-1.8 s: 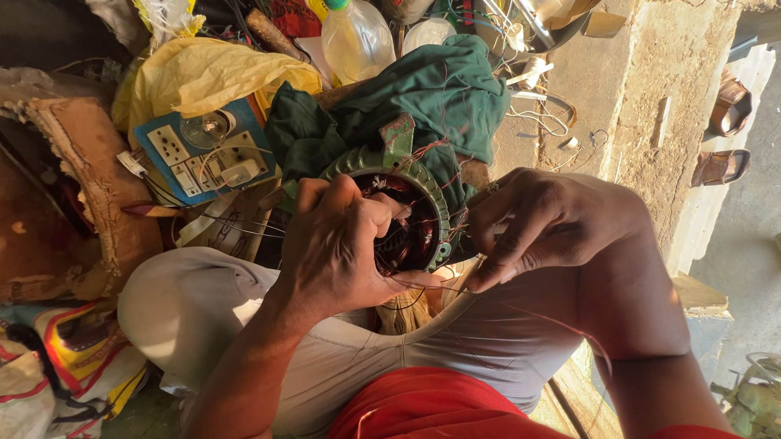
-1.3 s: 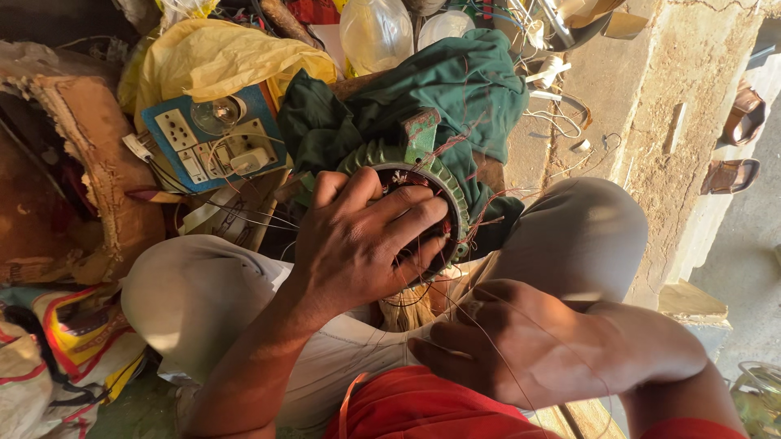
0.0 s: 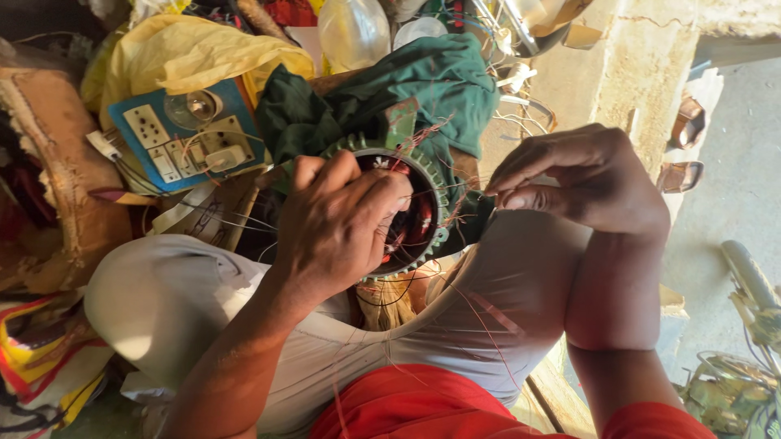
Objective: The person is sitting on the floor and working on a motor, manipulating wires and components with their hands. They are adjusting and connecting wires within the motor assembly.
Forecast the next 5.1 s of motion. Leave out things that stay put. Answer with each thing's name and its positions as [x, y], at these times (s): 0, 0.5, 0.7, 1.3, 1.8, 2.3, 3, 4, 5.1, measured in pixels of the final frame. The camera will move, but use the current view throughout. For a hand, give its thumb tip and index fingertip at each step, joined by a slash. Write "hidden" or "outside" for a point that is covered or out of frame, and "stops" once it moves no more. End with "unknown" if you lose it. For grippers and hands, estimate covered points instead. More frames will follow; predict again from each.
thin copper lead wire: [469, 232] [464, 223] [482, 240] [480, 261] [483, 233] [489, 226] [483, 245] [504, 238] [475, 262]
left hand: [399, 196]/[401, 193] [394, 201]/[407, 188] [396, 202]/[403, 195] [399, 195]/[398, 183] [399, 200]/[383, 200] [399, 191]/[385, 198] [398, 201]/[380, 196] [394, 185]/[381, 193] [389, 186]/[374, 202]
right hand: [512, 201]/[504, 186] [523, 160]/[510, 157] [547, 157]/[534, 139] [575, 187]/[588, 140] [454, 216]/[451, 197] [438, 234]/[427, 208] [439, 187]/[437, 167] [435, 209]/[429, 196] [441, 215]/[438, 201]

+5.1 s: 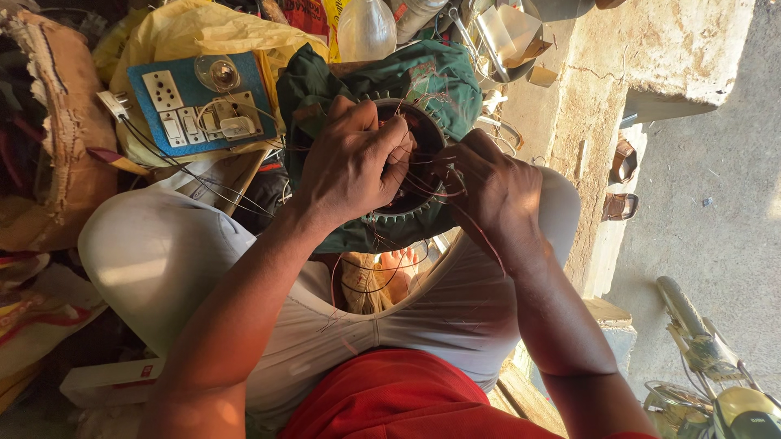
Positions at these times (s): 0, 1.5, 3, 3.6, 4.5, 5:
thin copper lead wire: [469, 219] [434, 211] [431, 194] [440, 181] [434, 184] [426, 178]
left hand: [400, 147]/[390, 155] [380, 195]/[360, 164] [397, 161]/[422, 168] [415, 164]/[411, 154] [439, 254]/[406, 248] [415, 178]/[412, 161]
right hand: [440, 180]/[440, 164] [442, 167]/[449, 158] [444, 186]/[444, 177] [454, 168]/[450, 159] [444, 169]/[439, 158] [447, 169]/[441, 164]

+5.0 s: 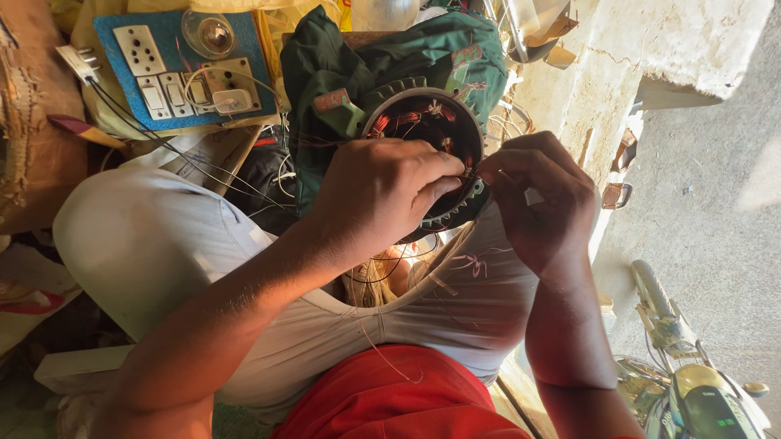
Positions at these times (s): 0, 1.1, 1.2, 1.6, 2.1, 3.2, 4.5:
thin copper lead wire: [470, 180] [477, 157] [481, 159] [479, 160] [469, 154] [470, 156] [463, 154]
left hand: [459, 182]/[458, 162] [446, 170]/[431, 147] [452, 166]/[438, 136] [450, 162]/[451, 144] [448, 161]/[449, 138] [438, 164]/[453, 121] [439, 164]/[442, 140]
right hand: [490, 170]/[487, 165] [507, 160]/[492, 143] [508, 160]/[495, 146] [518, 172]/[486, 155] [494, 149]/[471, 153] [509, 166]/[477, 153] [488, 168]/[464, 156]

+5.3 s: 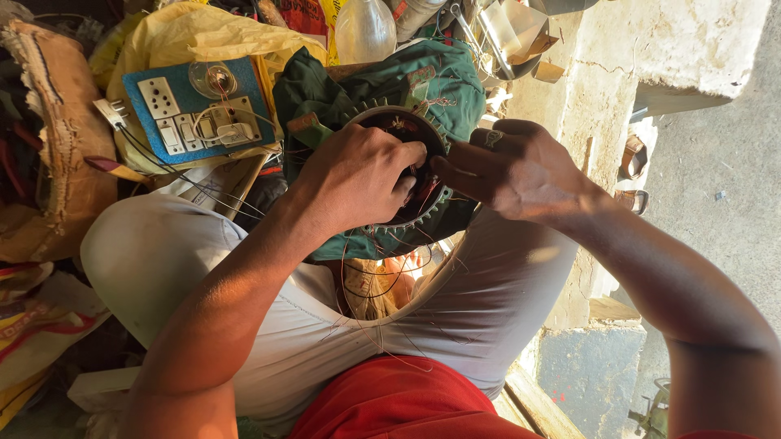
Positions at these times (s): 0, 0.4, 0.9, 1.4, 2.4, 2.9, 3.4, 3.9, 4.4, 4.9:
thin copper lead wire: [431, 166] [445, 158] [428, 164] [438, 163] [429, 169] [432, 162] [433, 160] [430, 158] [430, 165] [437, 166]
left hand: [411, 180]/[409, 165] [403, 158]/[411, 148] [403, 155]/[409, 149] [407, 176]/[410, 159] [424, 166]/[410, 157] [403, 166]/[406, 158] [407, 166]/[409, 157] [405, 167]/[407, 155] stops
right hand: [465, 184]/[435, 167] [466, 170]/[466, 151] [459, 170]/[428, 168] [444, 165]/[445, 153] [456, 181]/[432, 166] [444, 168]/[430, 160] [436, 167]/[428, 164] [437, 156]/[421, 166] [448, 166]/[425, 171] [443, 171]/[440, 163]

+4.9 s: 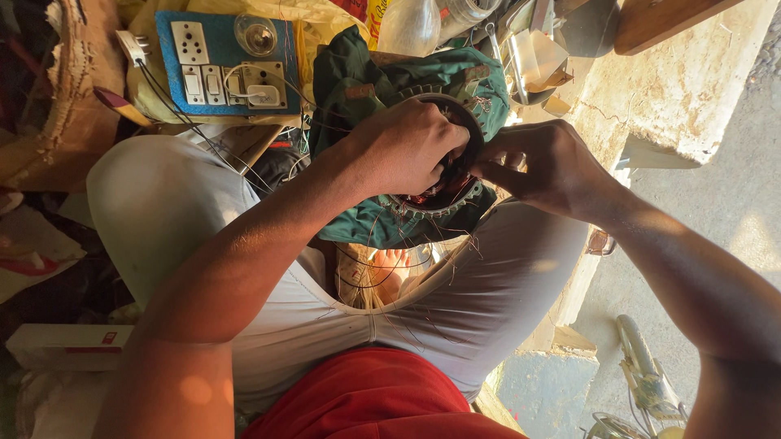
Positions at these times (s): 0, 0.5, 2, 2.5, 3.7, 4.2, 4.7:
left hand: [433, 165]/[445, 155] [438, 161]/[439, 151] [436, 163]/[437, 155] [434, 165]/[443, 152] [461, 165]/[450, 156] [458, 146]/[453, 139] [456, 153]/[448, 148]
right hand: [478, 171]/[476, 163] [471, 166]/[463, 159] [479, 170]/[470, 160] [494, 178]/[472, 167] [487, 172]/[475, 159] [486, 173]/[482, 160] [498, 179]/[484, 157]

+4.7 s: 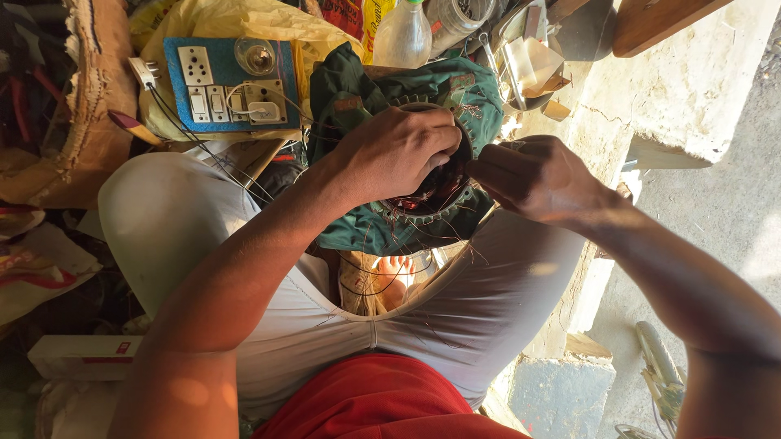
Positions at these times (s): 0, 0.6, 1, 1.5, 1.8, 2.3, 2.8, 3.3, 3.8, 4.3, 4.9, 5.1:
left hand: [447, 158]/[439, 153] [446, 159]/[440, 160] [444, 162]/[437, 161] [446, 161]/[436, 162] [445, 167]/[439, 160] [437, 177]/[437, 162] [446, 177]/[440, 163] [444, 177]/[436, 163] [440, 176]/[437, 167] [451, 171]/[450, 154] [437, 166]/[445, 146] [439, 166]/[452, 137]
right hand: [491, 182]/[476, 161] [483, 179]/[468, 170] [486, 162]/[469, 158] [470, 156]/[463, 156] [478, 158]/[467, 157] [479, 164]/[478, 160] [485, 166]/[480, 161] [489, 192]/[470, 173] [486, 196]/[471, 177] [482, 188]/[466, 173] [491, 193]/[478, 165] [487, 180]/[478, 165]

